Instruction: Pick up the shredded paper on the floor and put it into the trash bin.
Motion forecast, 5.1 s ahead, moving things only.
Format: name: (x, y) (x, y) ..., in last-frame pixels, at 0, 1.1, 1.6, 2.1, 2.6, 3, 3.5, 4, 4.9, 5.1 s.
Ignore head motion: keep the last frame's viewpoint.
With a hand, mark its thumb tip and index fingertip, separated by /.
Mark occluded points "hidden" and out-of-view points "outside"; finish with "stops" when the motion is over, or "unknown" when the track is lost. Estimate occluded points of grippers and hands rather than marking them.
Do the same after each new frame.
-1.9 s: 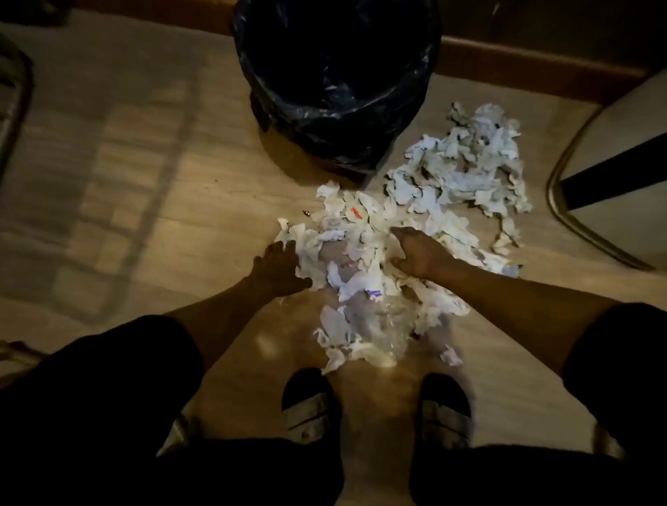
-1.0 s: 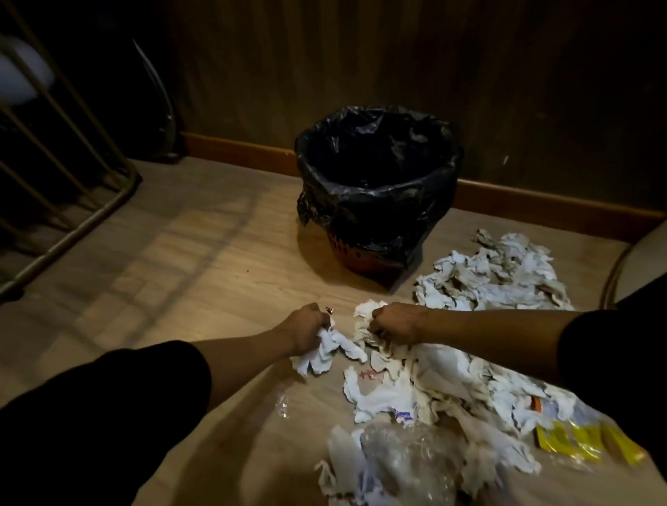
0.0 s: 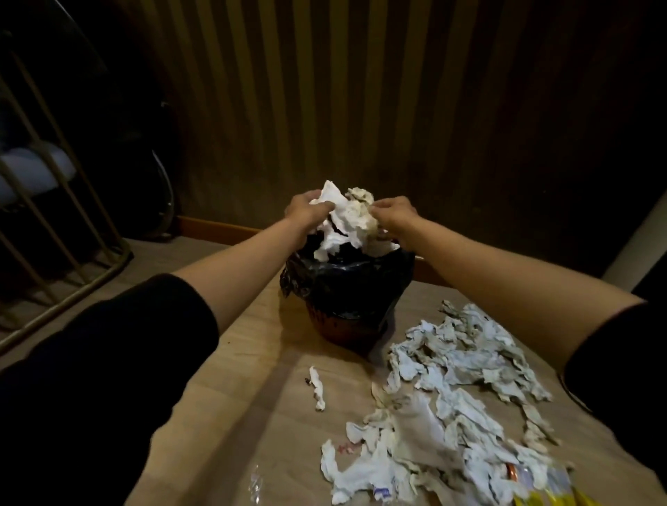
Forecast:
white shredded paper bunch: (360, 472) (360, 472) (360, 472) (360, 472) (352, 449) (354, 321) (346, 237) hidden hidden hidden
cream shredded paper bunch: (412, 428) (407, 410) (395, 418) (419, 426) (429, 378) (401, 299) (407, 239) (346, 244) hidden hidden
left hand: (333, 202)/(321, 191) (314, 394)/(323, 381) (316, 450)/(335, 441) outside/(367, 472) (336, 446)/(343, 436) (354, 318)/(353, 307) (343, 226)/(342, 208) (289, 290)/(294, 289) (253, 475)/(271, 445) (253, 483)/(270, 458)
right hand: (370, 210)/(369, 208) (407, 378)/(399, 355) (384, 393)/(377, 380) (409, 414)/(393, 401) (425, 363)/(418, 350) (398, 284)/(400, 276) (419, 232)/(422, 233) (373, 213)/(382, 206) (370, 397)/(366, 377) (374, 438)/(353, 413)

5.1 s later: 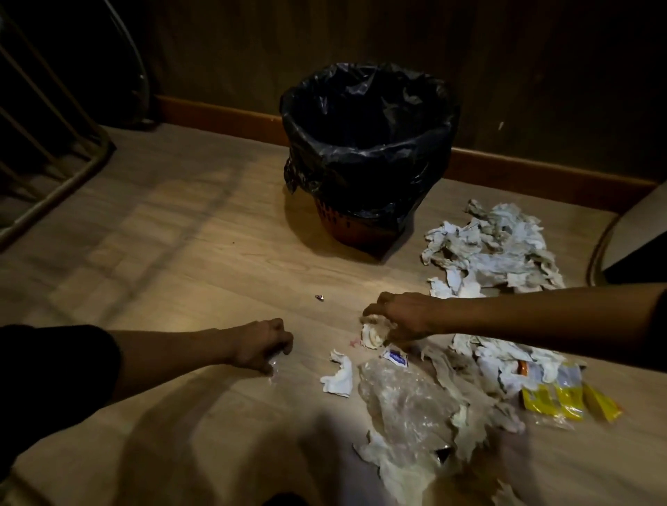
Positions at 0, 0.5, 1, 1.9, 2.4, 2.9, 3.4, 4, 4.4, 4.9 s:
clear plastic bag: (406, 407) (406, 407) (406, 407) (406, 407) (375, 350) (350, 305) (345, 289) (364, 264) (399, 239) (394, 249)
bunch of paper scraps: (375, 330) (402, 322) (401, 340) (403, 323) (450, 320) (450, 317) (449, 323) (442, 276) (448, 373) (483, 361)
left hand: (270, 373)/(284, 352) (343, 374)/(338, 368) (325, 320)/(331, 308) (318, 309)/(325, 306) unknown
right hand: (389, 338)/(367, 315) (409, 328)/(398, 317) (407, 336)/(397, 322) (411, 323)/(399, 318) (460, 325)/(447, 315) (461, 324)/(446, 315) (458, 328)/(444, 319) (452, 283)/(441, 275) (469, 388)/(435, 360) (494, 357)/(479, 345)

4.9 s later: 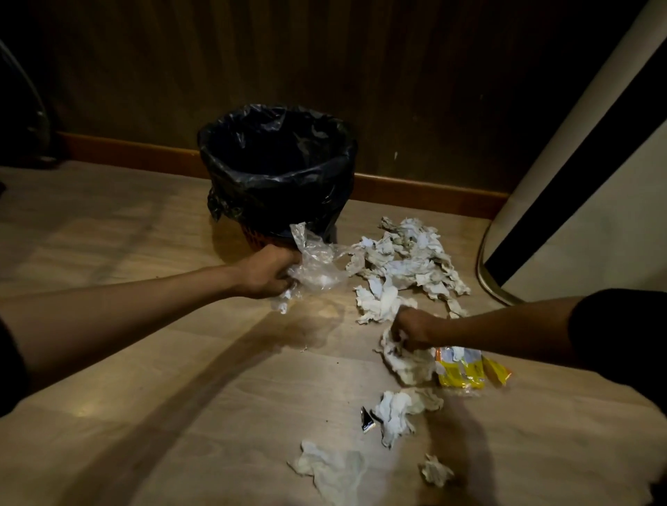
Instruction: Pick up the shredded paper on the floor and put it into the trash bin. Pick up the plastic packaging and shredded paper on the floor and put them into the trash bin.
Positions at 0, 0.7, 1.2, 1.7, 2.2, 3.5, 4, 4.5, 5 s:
clear plastic bag: (315, 263) (294, 79) (284, 137) stops
bunch of paper scraps: (406, 355) (393, 179) (330, 81) (291, 161) stops
yellow plastic wrapper: (462, 368) (462, 368) (462, 368) (462, 368) (462, 368) (462, 368) (480, 375) (471, 372) (454, 357)
white tissue pieces: (331, 472) (331, 472) (331, 472) (331, 472) (331, 472) hidden hidden (438, 473) (399, 340)
left hand: (294, 281)/(298, 273) (281, 108)/(287, 90) (292, 145)/(265, 130) (216, 135)/(221, 127) (318, 295)/(320, 286) unknown
right hand: (411, 346)/(399, 339) (405, 171)/(401, 164) (338, 71)/(341, 55) (300, 120)/(288, 97) (375, 230)/(367, 221) (435, 386)/(421, 362) (438, 344)/(442, 314) (473, 395)/(482, 351) (461, 358)/(456, 343)

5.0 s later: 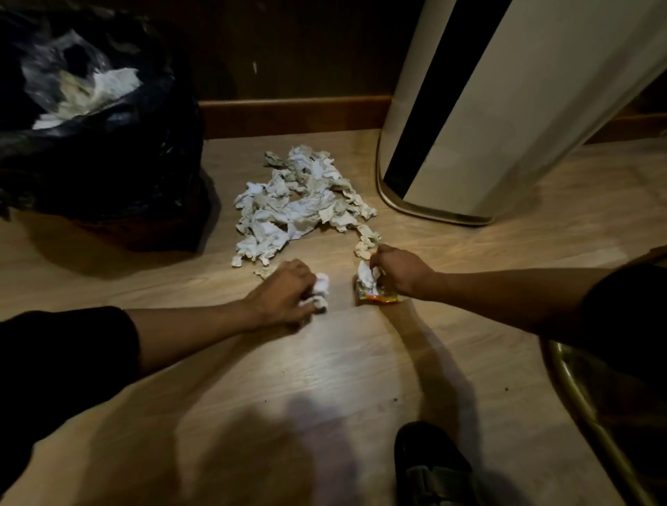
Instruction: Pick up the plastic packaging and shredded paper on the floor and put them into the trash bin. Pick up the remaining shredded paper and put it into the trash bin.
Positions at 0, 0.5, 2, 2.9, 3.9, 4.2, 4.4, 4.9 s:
yellow plastic wrapper: (375, 284) (349, 259) (312, 144) outside (21, 127) stops
white tissue pieces: (317, 292) (283, 295) (132, 53) (3, 103) hidden hidden hidden hidden
small shredded paper clump: (261, 232) (261, 232) (261, 232) (261, 232) (269, 197) (267, 192) (266, 194) (273, 194)
large shredded paper clump: (311, 198) (311, 198) (311, 198) (311, 198) (322, 188) (328, 187) (327, 190) (323, 186)
left hand: (328, 300)/(310, 296) (284, 297)/(282, 288) (124, 74)/(102, 54) outside (258, 221)/(247, 200) (302, 218)/(271, 200) (308, 223)/(266, 193) (286, 214)/(264, 175)
right hand: (381, 285)/(374, 271) (356, 263)/(365, 245) (318, 140)/(312, 110) outside (338, 203)/(330, 186) (340, 236)/(325, 216) (335, 220)/(330, 215) (330, 208)/(333, 192)

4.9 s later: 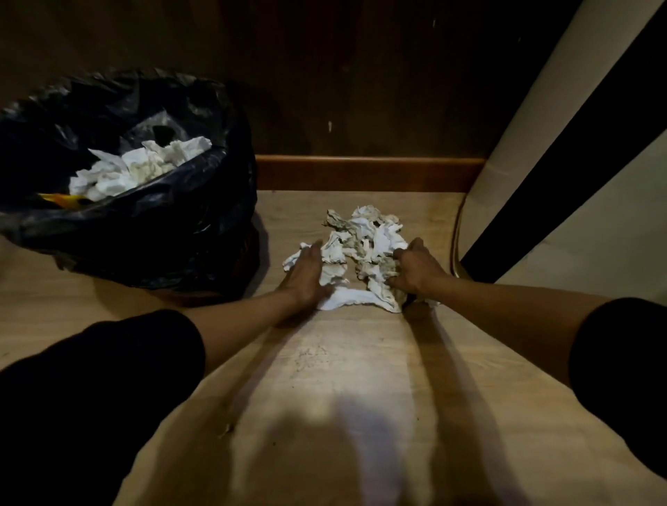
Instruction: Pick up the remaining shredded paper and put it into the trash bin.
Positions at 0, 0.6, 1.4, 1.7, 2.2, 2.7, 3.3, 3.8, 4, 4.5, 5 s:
small shredded paper clump: (325, 261) (334, 275) (251, 233) (59, 32) (56, 174) hidden hidden hidden hidden hidden hidden
large shredded paper clump: (384, 259) (380, 261) (348, 203) (295, 161) (301, 147) (61, 42) (118, 158) stops
long white paper strip: (356, 298) (356, 298) (356, 298) (356, 298) (356, 298) (356, 298) (356, 298) (356, 298) (344, 309) (355, 322) (386, 303)
left hand: (335, 287)/(319, 240) (324, 289)/(328, 276) (218, 241)/(231, 227) (40, 67)/(25, 9) outside outside (12, 199)/(30, 197) (250, 292)/(250, 280) (306, 321)/(311, 293) (342, 340)/(328, 335) (370, 315)/(368, 307)
right hand: (388, 284)/(395, 265) (394, 277)/(389, 262) (353, 192)/(361, 152) (302, 160)/(311, 121) (297, 144)/(319, 99) (28, 10)/outside (128, 71)/(174, 22) (377, 269)/(375, 252) (435, 334)/(425, 309) (417, 301)/(425, 303) (370, 237)/(381, 237)

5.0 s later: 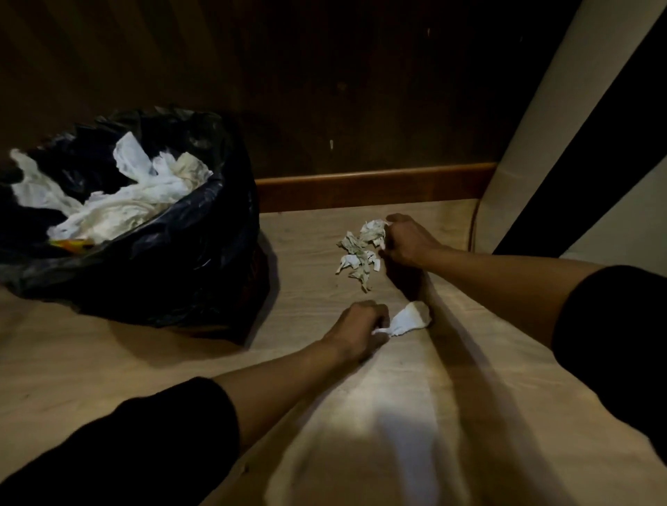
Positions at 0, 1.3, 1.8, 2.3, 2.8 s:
long white paper strip: (403, 319) (351, 354) (261, 340) (20, 185) hidden
small grey-white paper scraps: (364, 250) (406, 267) (388, 248) (302, 238) (7, 124)
left hand: (385, 338)/(382, 329) (340, 338)/(342, 329) (247, 312)/(249, 293) (39, 167)/(18, 128) outside
right hand: (380, 254)/(391, 254) (407, 269)/(404, 262) (396, 248)/(386, 246) (317, 239)/(311, 222) (25, 139)/(33, 96)

